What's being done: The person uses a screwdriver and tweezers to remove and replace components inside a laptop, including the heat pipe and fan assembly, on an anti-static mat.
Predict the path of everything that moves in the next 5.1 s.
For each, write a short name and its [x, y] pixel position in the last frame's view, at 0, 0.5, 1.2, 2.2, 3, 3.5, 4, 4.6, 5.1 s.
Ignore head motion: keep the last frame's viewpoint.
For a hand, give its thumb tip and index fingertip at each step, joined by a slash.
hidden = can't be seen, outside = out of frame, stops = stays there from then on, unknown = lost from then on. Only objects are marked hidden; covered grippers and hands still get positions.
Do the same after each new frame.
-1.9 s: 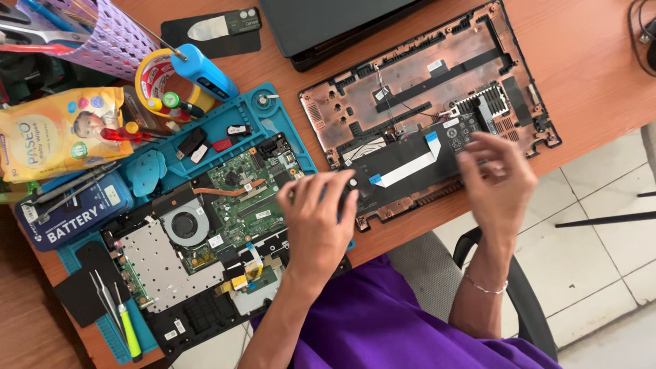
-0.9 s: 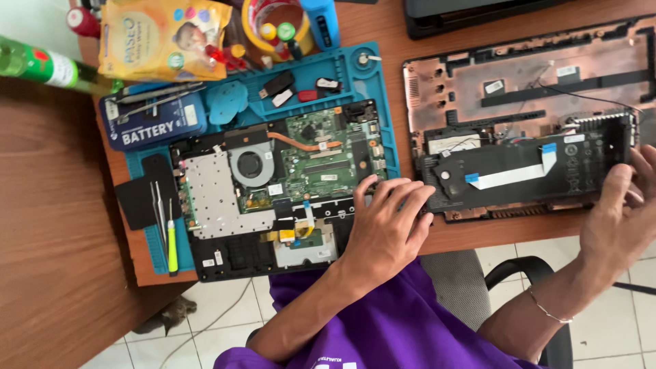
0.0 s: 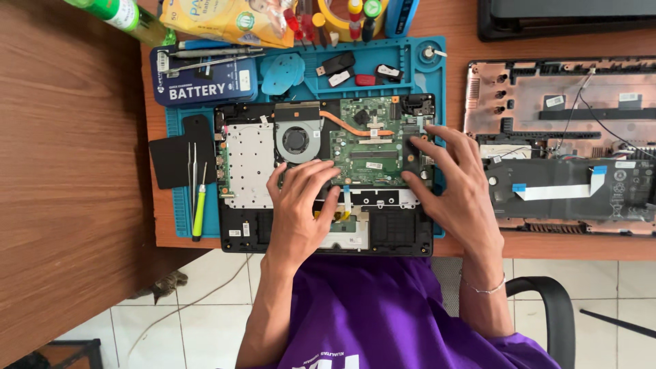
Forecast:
green-handled screwdriver: [200, 208] [200, 208] [204, 208] [345, 149] hidden hidden hidden hidden hidden
left hand: [337, 191]/[337, 172] [268, 186]/[265, 176] [211, 205]/[202, 202] [343, 160]/[339, 148] [364, 148]/[367, 144] [390, 150]/[388, 148] [405, 142]/[410, 130] [390, 145]/[397, 138] [392, 141]/[395, 139]
right hand: [404, 176]/[414, 138] [391, 180]/[391, 147] [393, 180]/[400, 145] [393, 170]/[397, 131] [384, 166]/[388, 124] [397, 169]/[403, 136] [395, 168]/[405, 129] [398, 169]/[405, 135] [400, 168]/[404, 135]

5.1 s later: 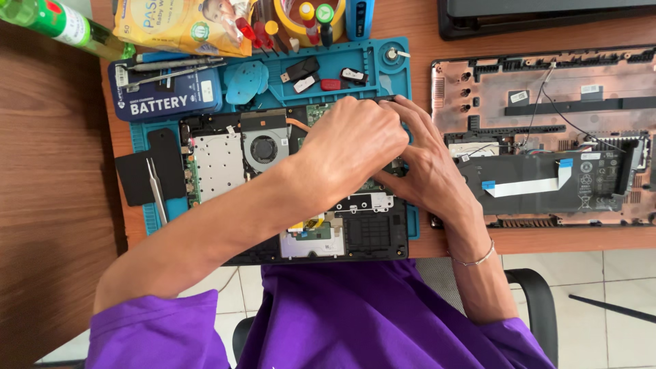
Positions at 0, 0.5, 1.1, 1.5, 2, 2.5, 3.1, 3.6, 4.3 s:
green-handled screwdriver: hidden hidden hidden hidden hidden hidden [341, 147] [327, 155] [255, 195]
left hand: [362, 148]/[365, 146] [360, 152]/[368, 136] [369, 150]/[374, 137] [364, 149]/[368, 138] [351, 152]/[357, 132] [339, 151]/[349, 131] [341, 150]/[330, 143] [332, 162]/[321, 151] [275, 193]/[265, 194]
right hand: [372, 174]/[373, 141] [373, 174]/[376, 139] [373, 176]/[374, 137] [373, 177]/[374, 138] [370, 175]/[372, 139] [366, 175]/[370, 141] [368, 164]/[369, 140] [359, 156]/[358, 142] [341, 182]/[343, 171]

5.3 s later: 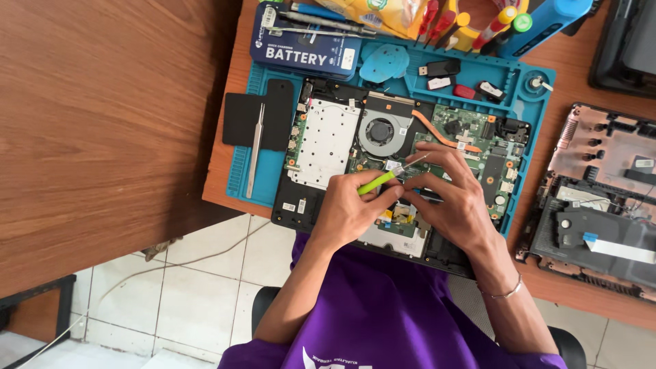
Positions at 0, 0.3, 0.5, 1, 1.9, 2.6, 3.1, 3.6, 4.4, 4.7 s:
green-handled screwdriver: [380, 180] [371, 177] [284, 145] [238, 90] [229, 107] [243, 152] [234, 163] [219, 171] [212, 174] [236, 159]
metal tweezers: [255, 151] [255, 151] [255, 151] [255, 151] [255, 151] [258, 147] [252, 150] [232, 154] [221, 157] [248, 144]
black plastic shield sheet: [258, 119] [258, 119] [258, 119] [258, 119] [258, 119] [258, 119] [258, 119] [257, 127] [261, 116] [339, 122]
left hand: [397, 193]/[392, 189] [388, 184]/[386, 180] [305, 138]/[305, 135] [250, 88]/[241, 97] [242, 116]/[230, 108] [264, 161]/[247, 163] [252, 166]/[240, 167] [237, 169]/[230, 179] [227, 170]/[226, 178] [251, 159]/[242, 161]
right hand: [403, 194]/[409, 185] [398, 194]/[406, 177] [412, 182]/[421, 165] [422, 172]/[429, 156] [428, 166]/[430, 154] [403, 175]/[404, 159] [383, 152]/[380, 131] [284, 153]/[277, 79] [283, 97]/[287, 91] [379, 118]/[380, 113]

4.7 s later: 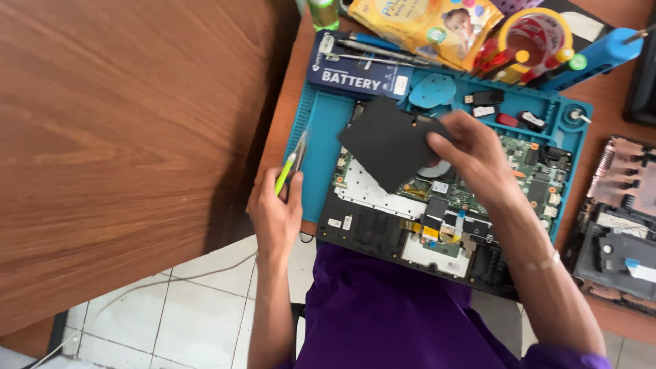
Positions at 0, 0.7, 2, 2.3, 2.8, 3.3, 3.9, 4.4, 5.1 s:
green-handled screwdriver: [285, 172] [373, 57] [498, 176] [435, 170] [302, 150] [289, 104] [298, 96] [304, 93] [309, 92]
metal tweezers: [298, 159] [386, 71] [361, 62] stops
black plastic shield sheet: [390, 142] [503, 178] [603, 239] [616, 236] [642, 237] stops
left hand: [300, 173]/[289, 175] [373, 71]/[370, 59] [498, 184]/[499, 171] [435, 179]/[431, 171] [312, 150]/[305, 150] [297, 107]/[292, 99] [302, 98]/[297, 99] [311, 98]/[303, 100] [319, 90]/[313, 93]
right hand: [431, 140]/[430, 136] [549, 190]/[547, 185] [653, 265]/outside outside [491, 172]/[500, 140] [471, 152]/[480, 123] [471, 152]/[481, 121] [481, 141]/[491, 107] [481, 152]/[490, 123]

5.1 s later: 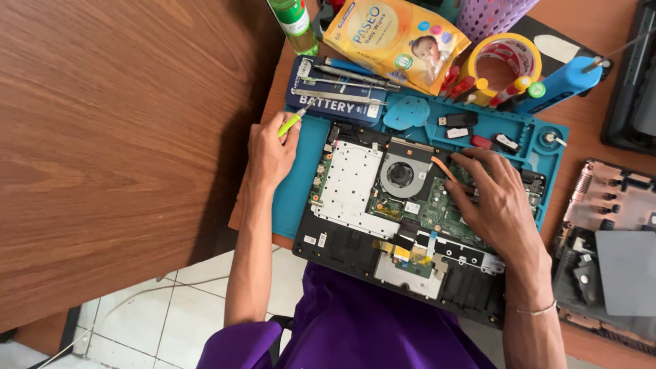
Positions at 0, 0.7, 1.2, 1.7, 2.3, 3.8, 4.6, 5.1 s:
green-handled screwdriver: [290, 122] [294, 168] [297, 165] [371, 161] [450, 187] hidden hidden hidden
left hand: [299, 120]/[294, 122] [302, 163]/[309, 170] [309, 162]/[318, 163] [382, 167]/[375, 158] [448, 195]/[438, 187] [466, 199]/[466, 202] [472, 196]/[480, 189] [477, 191]/[481, 186]
right hand: [450, 184]/[458, 156] [521, 175]/[538, 150] [556, 193]/[564, 179] [496, 207]/[501, 181] [489, 208]/[496, 189] [494, 211]/[501, 196] [493, 220]/[497, 210] [491, 219]/[495, 208]

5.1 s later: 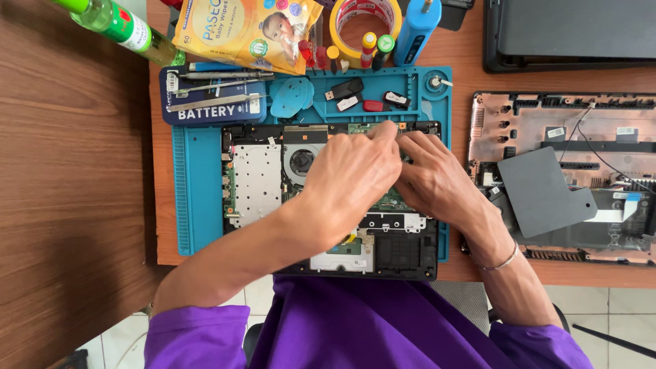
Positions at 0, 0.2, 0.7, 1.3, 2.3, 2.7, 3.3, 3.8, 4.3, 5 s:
green-handled screwdriver: hidden hidden hidden hidden hidden hidden [349, 164] [334, 165] [354, 176] [207, 166]
left hand: [367, 161]/[368, 155] [365, 167]/[364, 165] [365, 161]/[364, 160] [358, 162]/[358, 160] [355, 166]/[350, 161] [352, 165]/[347, 160] [347, 169]/[336, 163] [336, 171]/[321, 166] [374, 186]/[370, 174] [219, 163]/[218, 166]
right hand: [398, 181]/[396, 169] [396, 175]/[391, 153] [397, 175]/[390, 146] [393, 174]/[388, 136] [389, 180]/[384, 166] [385, 179]/[381, 167] [378, 177]/[372, 160] [379, 177]/[384, 166] [376, 190]/[378, 178] [371, 183]/[370, 163]

